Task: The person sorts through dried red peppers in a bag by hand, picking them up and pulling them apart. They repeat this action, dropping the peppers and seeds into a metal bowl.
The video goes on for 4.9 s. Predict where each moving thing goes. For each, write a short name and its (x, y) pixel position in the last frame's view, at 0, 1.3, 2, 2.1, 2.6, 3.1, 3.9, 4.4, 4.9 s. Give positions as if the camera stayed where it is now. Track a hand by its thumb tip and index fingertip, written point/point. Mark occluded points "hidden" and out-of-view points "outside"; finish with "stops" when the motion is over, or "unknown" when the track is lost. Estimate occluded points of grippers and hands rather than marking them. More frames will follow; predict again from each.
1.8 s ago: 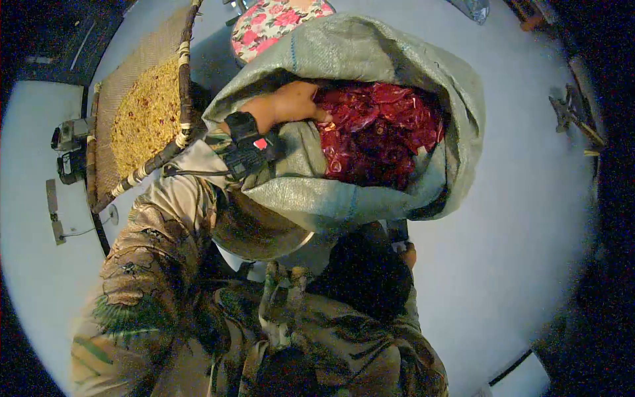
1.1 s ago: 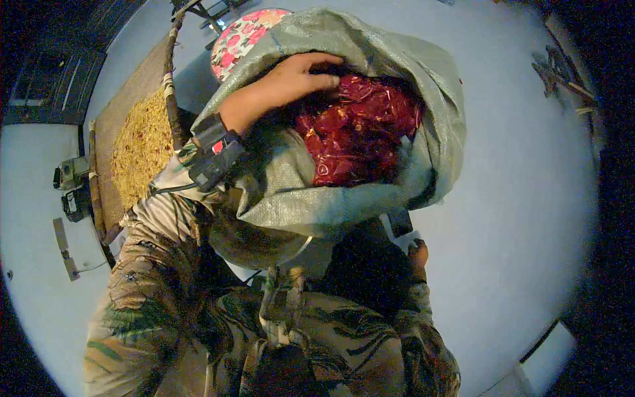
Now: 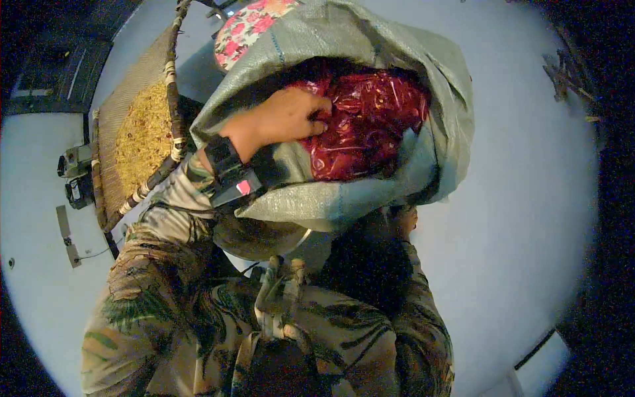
green woven sack of dried peppers: (339, 117) (339, 117) (339, 117) (339, 117) (339, 117) (339, 117) (317, 128) (278, 117) (273, 121)
smartphone: (396, 212) (405, 216) (406, 224) (406, 223) (402, 222) (395, 221) stops
left hand: (327, 132)/(327, 112) (333, 75)/(318, 64) (343, 136)/(346, 97) (345, 138)/(350, 97) (323, 105)/(322, 77) (329, 124)/(334, 105) (256, 182)/(258, 153) (197, 111)/(186, 82) (185, 103)/(177, 79)
right hand: (393, 207)/(410, 198) (399, 220)/(412, 223) (404, 236)/(412, 238) (402, 238)/(411, 240) (400, 242)/(406, 244) (400, 243)/(403, 242) (319, 147)/(308, 110) (360, 148)/(356, 118) (270, 122)/(269, 101)

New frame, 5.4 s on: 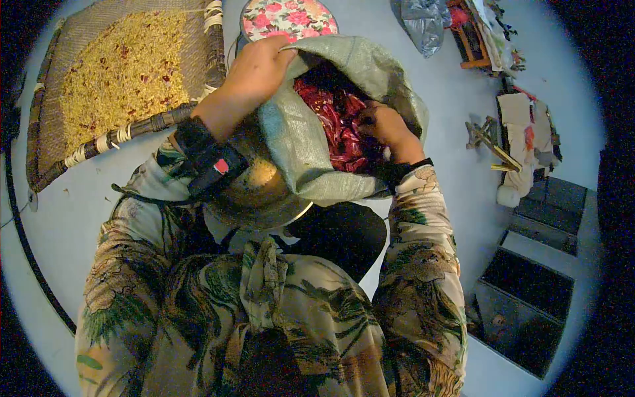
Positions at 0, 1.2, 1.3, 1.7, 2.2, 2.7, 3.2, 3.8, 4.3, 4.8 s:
green woven sack of dried peppers: (341, 117) (345, 100) (348, 100) (346, 98) (344, 103) (344, 114) (354, 132) (355, 138) (354, 139) (361, 141)
small bunch of dried red peppers: hidden hidden hidden hidden hidden (396, 116) (407, 133) stops
left hand: (292, 52)/(287, 45) (310, 30)/(317, 37) (311, 30)/(316, 37) (304, 26)/(311, 31) (303, 28)/(302, 35) (292, 37)/(279, 28) (337, 180)/(355, 150) (316, 214)/(321, 209) (315, 225)/(322, 207) (323, 227)/(332, 203)
right hand: (365, 125)/(364, 115) (312, 80)/(328, 61) (300, 82)/(322, 60) (324, 102)/(325, 75) (365, 136)/(362, 116) (380, 122)/(389, 105) (389, 132)/(399, 120) (391, 133)/(399, 123) (394, 137)/(402, 117) (396, 146)/(404, 116)

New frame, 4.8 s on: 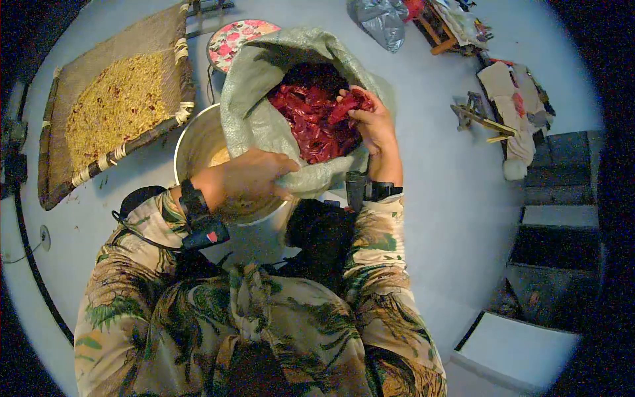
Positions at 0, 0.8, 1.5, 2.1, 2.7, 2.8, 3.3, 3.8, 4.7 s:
small bunch of dried red peppers: (353, 102) (355, 104) (352, 116) hidden hidden hidden hidden hidden hidden
dried red pepper with pale stem end: hidden hidden hidden hidden hidden hidden (318, 121) (295, 119) (287, 118)
left hand: (289, 196)/(296, 175) (287, 200)/(299, 199) (284, 198)/(293, 196) (282, 199)/(293, 197) (283, 200)/(289, 195) (283, 200)/(289, 195) (295, 186)/(300, 167) (288, 127)/(284, 111) (284, 124)/(281, 101)
right hand: (350, 114)/(350, 86) (344, 116)/(349, 89) (350, 124)/(355, 112) (352, 117)/(357, 113) (313, 135)/(330, 129) (313, 135)/(329, 129) (315, 129)/(326, 123) (300, 125)/(310, 120) (295, 124)/(296, 117)

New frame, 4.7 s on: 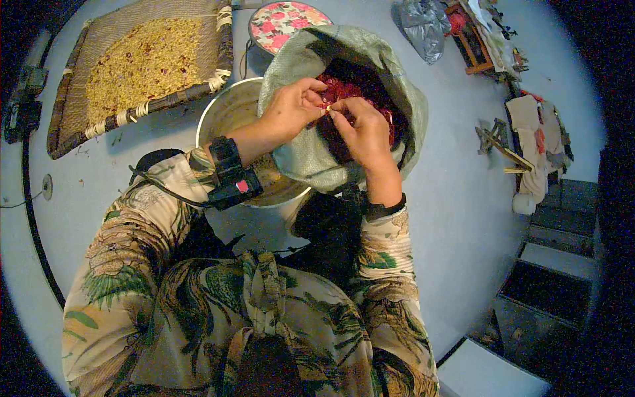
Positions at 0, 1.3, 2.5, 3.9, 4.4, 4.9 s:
left hand: (322, 112)/(324, 89) (322, 109)/(321, 85) (320, 98)/(315, 82) (324, 93)/(326, 75) (145, 207)/(158, 51) (146, 188)/(152, 59)
right hand: (335, 114)/(338, 107) (333, 108)/(338, 110) (314, 130)/(317, 136) (377, 108)/(381, 102) stops

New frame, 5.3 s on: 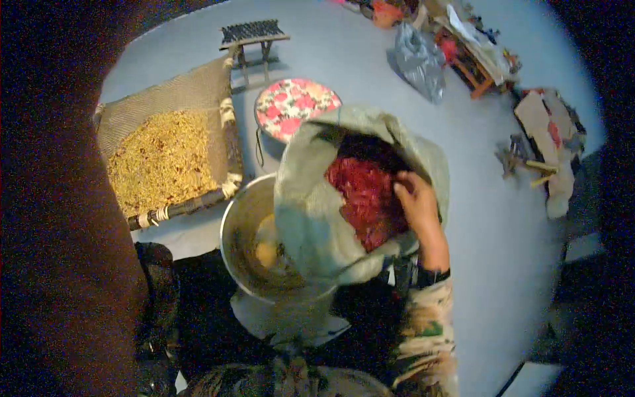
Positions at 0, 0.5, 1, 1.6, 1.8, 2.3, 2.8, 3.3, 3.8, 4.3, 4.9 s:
left hand: (169, 338)/(139, 257) (163, 373)/(117, 309) (187, 351)/(154, 288) (184, 341)/(144, 289) (190, 351)/(145, 312) (173, 389)/(112, 367) (172, 389)/(107, 368) unknown
right hand: (398, 186)/(403, 176) (396, 184)/(401, 175) (391, 180)/(397, 169) (387, 188)/(391, 180) (390, 190)/(393, 180) (393, 178)/(397, 169) (393, 184)/(397, 173) (398, 185)/(402, 172) (400, 186)/(404, 175) (404, 188)/(411, 180) (383, 181)/(395, 170)

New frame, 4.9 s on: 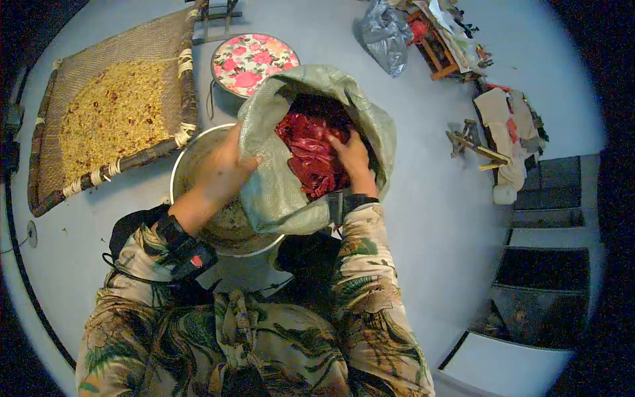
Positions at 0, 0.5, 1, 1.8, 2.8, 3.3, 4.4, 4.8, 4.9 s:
long dried red pepper: hidden hidden hidden (326, 145) (333, 136) (320, 131) (291, 141) (284, 143) (281, 143)
left hand: (256, 159)/(246, 120) (253, 157)/(246, 123) (252, 160)/(246, 129) (256, 161)/(249, 130) (255, 149)/(244, 110) (283, 174)/(290, 149) (278, 154)/(279, 141) (271, 148)/(272, 137) (267, 147)/(271, 133)
right hand: (332, 138)/(345, 130) (290, 168)/(285, 153) (333, 140)/(350, 128) (316, 150)/(320, 143) (338, 121)/(326, 119) (343, 113)/(318, 113) (314, 128)/(292, 124) (308, 140)/(298, 128) (308, 142)/(298, 128)

